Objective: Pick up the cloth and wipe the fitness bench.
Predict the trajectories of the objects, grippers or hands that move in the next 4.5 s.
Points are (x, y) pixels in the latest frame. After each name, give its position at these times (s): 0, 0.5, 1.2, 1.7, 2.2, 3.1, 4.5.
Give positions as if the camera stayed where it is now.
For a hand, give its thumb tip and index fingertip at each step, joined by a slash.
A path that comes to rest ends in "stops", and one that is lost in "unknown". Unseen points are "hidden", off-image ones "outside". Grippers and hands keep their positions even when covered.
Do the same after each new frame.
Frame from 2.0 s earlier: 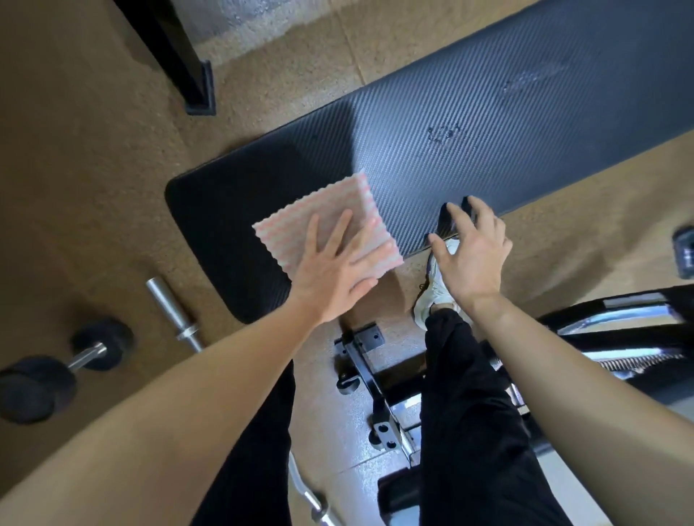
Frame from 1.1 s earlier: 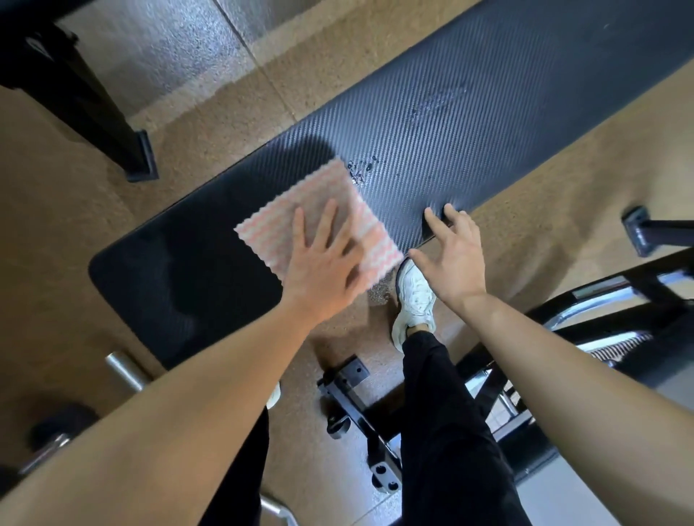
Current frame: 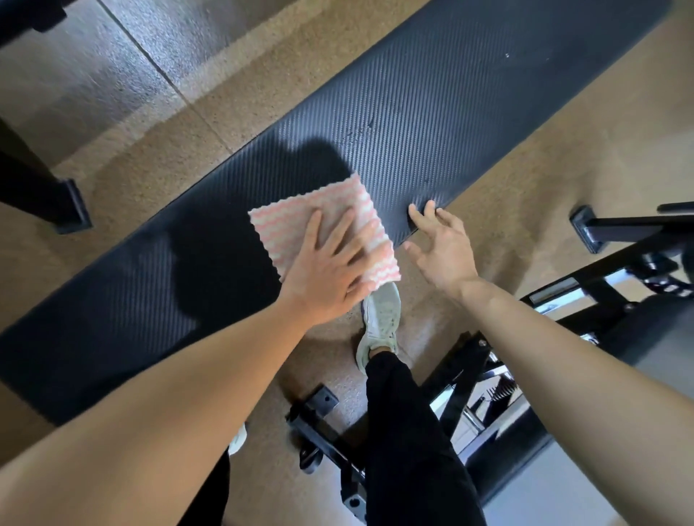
pink and white striped cloth: (323, 235) (355, 150) (402, 165) (410, 78) (445, 103) (471, 29) (563, 26)
left hand: (374, 283)/(383, 242) (394, 180)/(404, 134) (444, 221)/(462, 183) (455, 83)/(445, 43) (496, 141)/(494, 96) (517, 43)/outside (603, 72)/(607, 41)
right hand: (406, 241)/(413, 205) (447, 193)/(488, 150) (500, 170)/(516, 140) (496, 155)/(525, 116) (496, 156)/(520, 114) (541, 113)/(571, 81) (648, 42)/(660, 26)

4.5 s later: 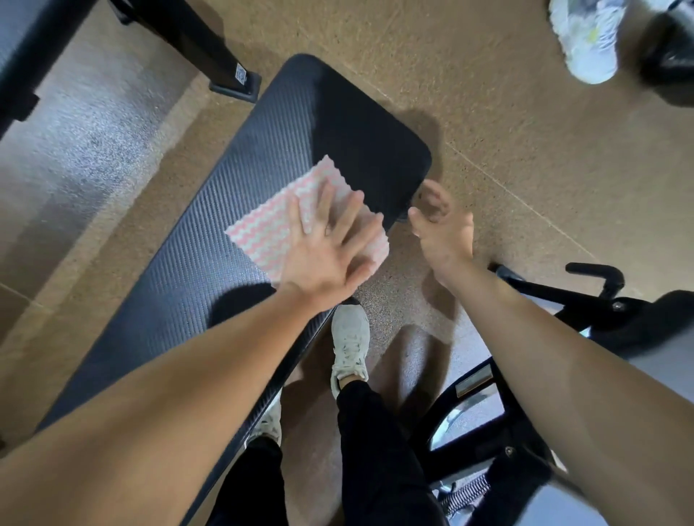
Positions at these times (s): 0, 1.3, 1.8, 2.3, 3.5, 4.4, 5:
pink and white striped cloth: (309, 226) (373, 150) (371, 158) (419, 91) (306, 39) (206, 132) (139, 255)
left hand: (369, 259)/(370, 218) (419, 180)/(424, 133) (317, 226)/(282, 176) (308, 233)/(281, 174) (308, 237)/(282, 177) (237, 277)/(200, 253) (176, 388)/(93, 415)
right hand: (412, 209)/(424, 182) (455, 204)/(461, 176) (356, 168)/(393, 120) (430, 67)/(418, 75) (302, 37)/(287, 45) (198, 146)/(216, 157) (137, 261)/(146, 262)

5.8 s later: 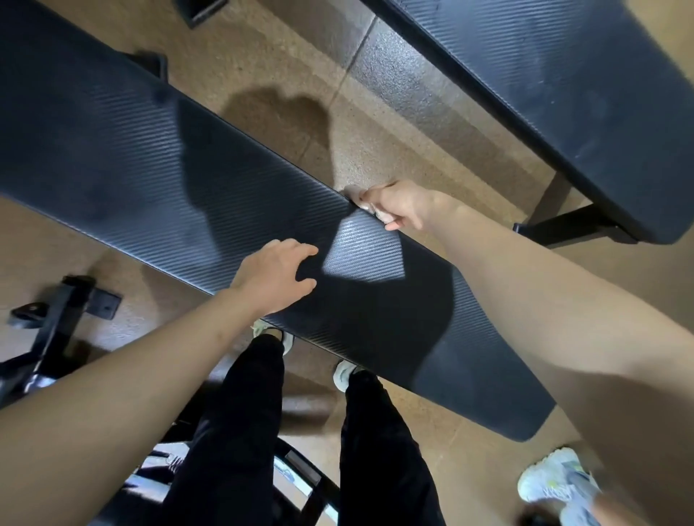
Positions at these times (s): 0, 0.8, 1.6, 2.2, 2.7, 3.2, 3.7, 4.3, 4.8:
pink and white striped cloth: (371, 204) (290, 146) (190, 78) outside outside outside outside outside outside
left hand: (314, 277)/(314, 242) (185, 212)/(144, 155) (164, 193)/(138, 151) (54, 139)/outside outside outside outside outside outside
right hand: (354, 195)/(365, 202) (278, 142)/(280, 149) (173, 76)/(178, 80) outside outside outside (20, 66)/(21, 18) (24, 74)/(23, 34) (42, 92)/(25, 35)

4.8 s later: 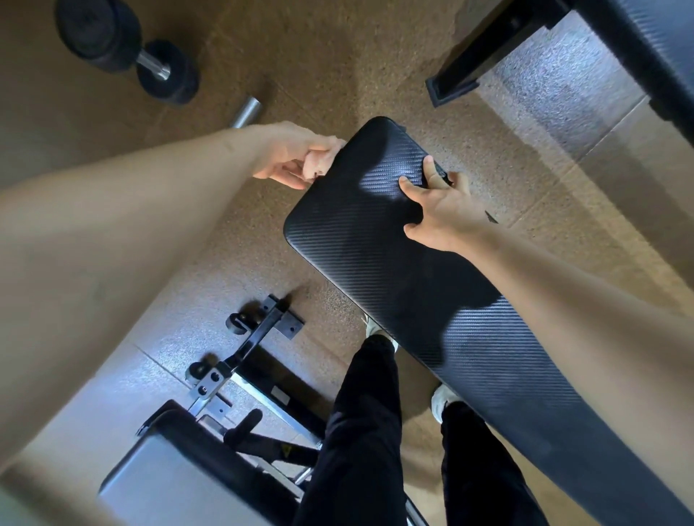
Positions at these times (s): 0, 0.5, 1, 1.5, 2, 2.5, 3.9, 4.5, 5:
pink and white striped cloth: (321, 162) (288, 205) (309, 274) (370, 326) (414, 367) (452, 400) outside outside outside
left hand: (337, 147)/(330, 161) (290, 198)/(290, 207) (308, 267)/(318, 268) (369, 317)/(376, 319) (423, 366)/(417, 358) (453, 391)/(459, 392) outside outside outside
right hand: (407, 224)/(402, 174) (402, 246)/(396, 206) (419, 290)/(398, 250) (527, 380)/(524, 339) (522, 400)/(523, 349) (582, 447)/(603, 411) outside outside outside

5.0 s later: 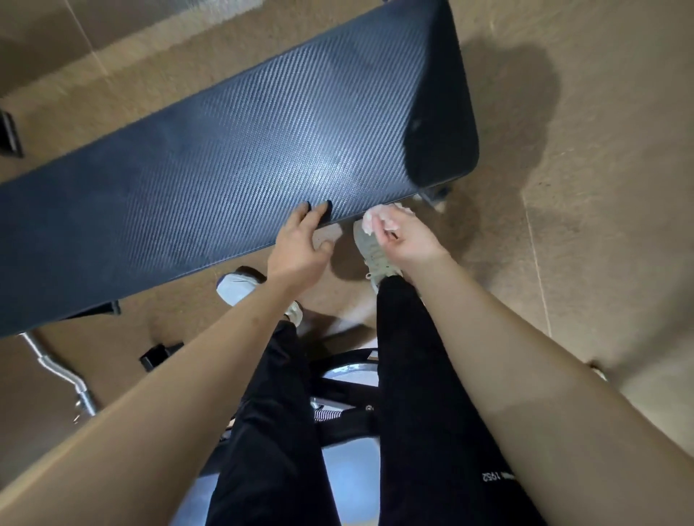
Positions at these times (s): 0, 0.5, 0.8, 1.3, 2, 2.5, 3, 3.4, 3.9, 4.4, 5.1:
pink and white striped cloth: (382, 220) (466, 185) (499, 152) (487, 58) outside outside outside outside outside outside outside
left hand: (329, 238)/(321, 201) (353, 232)/(331, 202) (355, 233)/(333, 195) (437, 185)/(424, 142) outside outside outside outside outside outside outside
right hand: (379, 213)/(374, 219) (481, 173)/(481, 178) (514, 137)/(500, 155) (503, 27)/(504, 44) outside outside outside outside outside outside outside

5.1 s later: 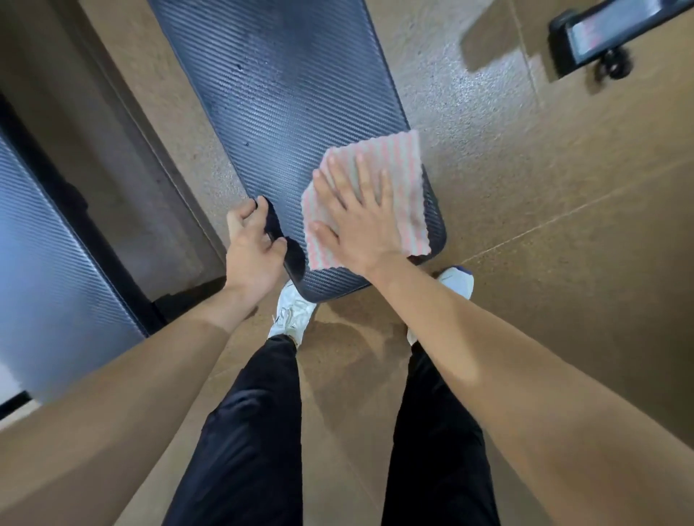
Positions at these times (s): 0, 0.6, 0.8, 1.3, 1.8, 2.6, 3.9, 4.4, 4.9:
pink and white striped cloth: (365, 200) (365, 104) (348, 103) (257, 79) (323, 12) outside outside outside outside
left hand: (277, 240)/(262, 200) (311, 236)/(278, 223) (309, 237)/(274, 217) (315, 224)/(260, 212) (348, 118)/(264, 163) (358, 77)/(269, 142) outside outside outside
right hand: (316, 220)/(324, 171) (333, 128)/(331, 68) (311, 128)/(304, 73) (248, 128)/(213, 87) (322, 69)/(277, 36) outside outside outside outside

